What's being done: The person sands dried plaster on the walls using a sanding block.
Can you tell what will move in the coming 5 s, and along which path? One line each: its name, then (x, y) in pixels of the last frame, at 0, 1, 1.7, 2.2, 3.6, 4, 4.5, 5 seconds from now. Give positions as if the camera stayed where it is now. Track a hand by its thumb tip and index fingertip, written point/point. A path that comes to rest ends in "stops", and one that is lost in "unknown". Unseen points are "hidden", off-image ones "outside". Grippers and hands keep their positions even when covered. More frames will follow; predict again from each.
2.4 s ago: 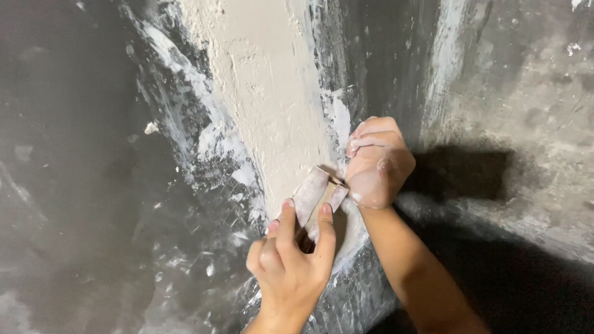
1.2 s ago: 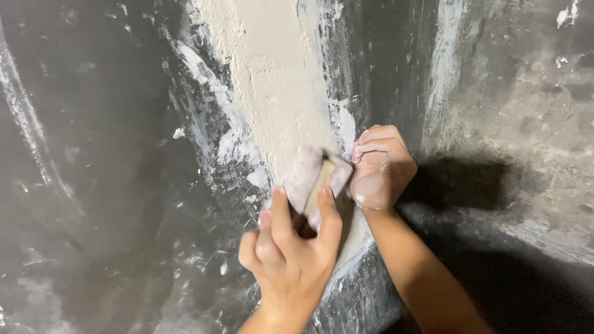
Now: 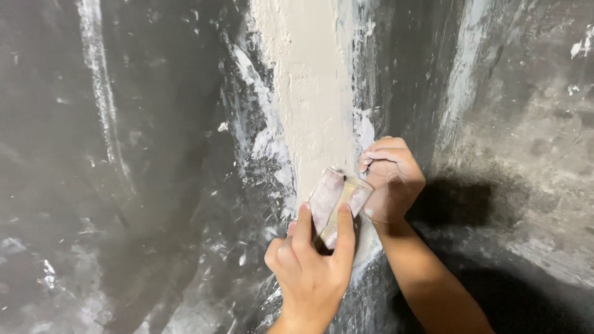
sanding block wrapped in sandpaper: (335, 206) (282, 117) (297, 119) (303, 94) (302, 88) (296, 63) (302, 128) (302, 158)
left hand: (314, 230)/(340, 206) (300, 126)/(292, 98) (313, 127)/(304, 105) (275, 111)/(308, 83) (276, 106)/(303, 78) (282, 86)/(296, 63) (299, 139)/(305, 119) (310, 167)/(306, 152)
right hand: (397, 176)/(371, 159) (401, 124)/(367, 109) (400, 121)/(370, 110) (403, 122)/(374, 111) (408, 126)/(378, 119) (408, 130)/(378, 118) (405, 134)/(375, 121) (398, 134)/(371, 116)

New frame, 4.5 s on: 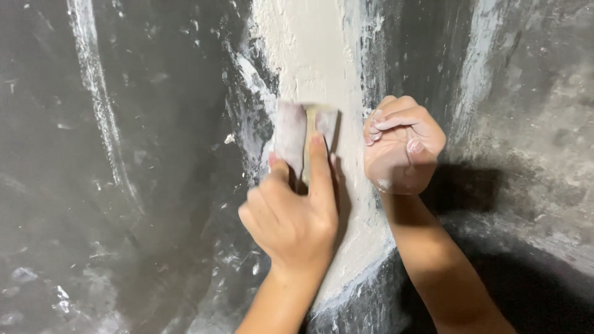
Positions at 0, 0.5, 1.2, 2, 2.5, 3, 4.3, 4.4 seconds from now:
sanding block wrapped in sandpaper: (304, 143) (307, 173) (311, 126) (321, 121) (318, 103) (313, 115) (263, 146) (262, 144)
left hand: (302, 155)/(308, 134) (315, 182)/(310, 167) (325, 138)/(319, 112) (330, 139)/(328, 114) (336, 123)/(325, 95) (336, 132)/(320, 111) (237, 294)/(239, 302) (236, 294)/(236, 303)
right hand: (420, 143)/(385, 127) (412, 143)/(380, 123) (422, 142)/(385, 127) (422, 141)/(390, 121) (419, 143)/(389, 124) (410, 144)/(383, 127) (252, 171)/(274, 130) (253, 166)/(267, 129)

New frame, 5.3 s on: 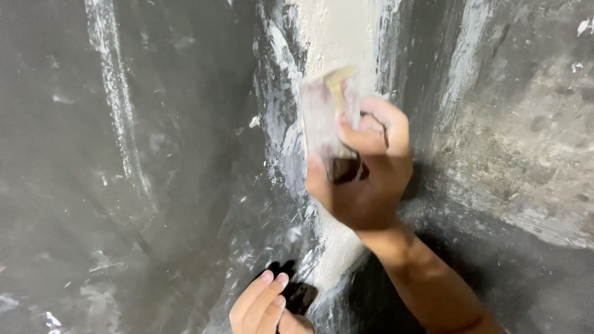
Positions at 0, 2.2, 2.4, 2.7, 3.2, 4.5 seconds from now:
sanding block wrapped in sandpaper: (332, 121) (369, 52) (344, 39) (357, 21) (365, 13) (350, 43)
right hand: (314, 154)/(340, 130) (352, 83)/(377, 52) (329, 76)/(353, 46) (333, 57)/(368, 21) (335, 36)/(376, 10) (329, 63)/(362, 32)

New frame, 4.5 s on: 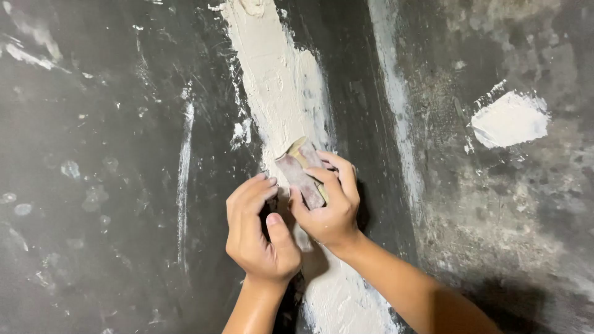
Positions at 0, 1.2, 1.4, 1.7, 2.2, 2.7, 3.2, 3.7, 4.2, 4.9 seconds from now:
sanding block wrapped in sandpaper: (305, 173) (287, 120) (286, 129) (288, 119) (278, 121) (278, 99) (275, 60) (272, 63) (273, 72) (271, 74)
left hand: (268, 206)/(268, 185) (240, 149)/(236, 122) (239, 148)/(236, 121) (238, 151)/(234, 121) (232, 151)/(228, 116) (220, 103)/(219, 69) (210, 106)/(208, 71) (203, 96)/(203, 63) (221, 102)/(215, 71) (223, 100)/(217, 71)
right hand: (296, 185)/(309, 166) (277, 132)/(287, 110) (276, 140)/(286, 118) (274, 131)/(285, 110) (269, 130)/(279, 109) (267, 109)/(276, 87) (263, 76)/(275, 57) (259, 80)/(272, 61) (262, 87)/(272, 68) (260, 88)/(270, 67)

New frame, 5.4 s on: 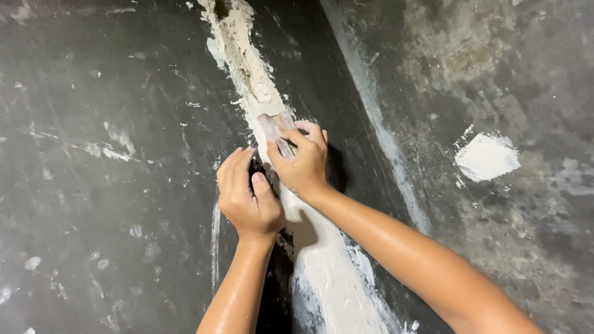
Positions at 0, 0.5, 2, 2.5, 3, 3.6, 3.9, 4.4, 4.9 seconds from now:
sanding block wrapped in sandpaper: (280, 135) (281, 132) (280, 129) (280, 130) (282, 130) (284, 130) (291, 113) (284, 130) (286, 136)
left hand: (259, 171)/(253, 150) (257, 171)/(252, 150) (262, 164)/(256, 146) (240, 133)/(240, 120) (250, 137)/(248, 134) (243, 141)/(247, 142) (246, 143)/(250, 145) stops
right hand: (272, 144)/(280, 132) (271, 142)/(280, 127) (269, 136)/(278, 126) (274, 142)/(282, 128) (275, 139)/(284, 125) (275, 143)/(286, 131) (279, 126)/(290, 116) (276, 141)/(287, 131) (277, 144)/(289, 136)

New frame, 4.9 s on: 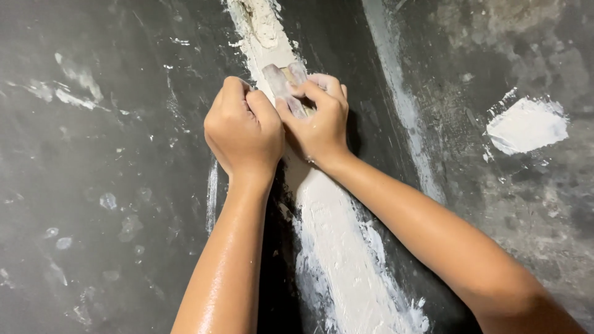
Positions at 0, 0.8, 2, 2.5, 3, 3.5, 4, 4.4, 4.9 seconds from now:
sanding block wrapped in sandpaper: (290, 90) (279, 97) (284, 64) (282, 98) (281, 91) (282, 89) (281, 66) (284, 83) (285, 79)
right hand: (279, 99)/(294, 90) (276, 103)/(283, 86) (270, 85)/(285, 76) (274, 106)/(288, 94) (275, 99)/(287, 89) (274, 96)/(289, 86) (273, 79)/(290, 73) (274, 93)/(294, 83) (277, 94)/(297, 83)

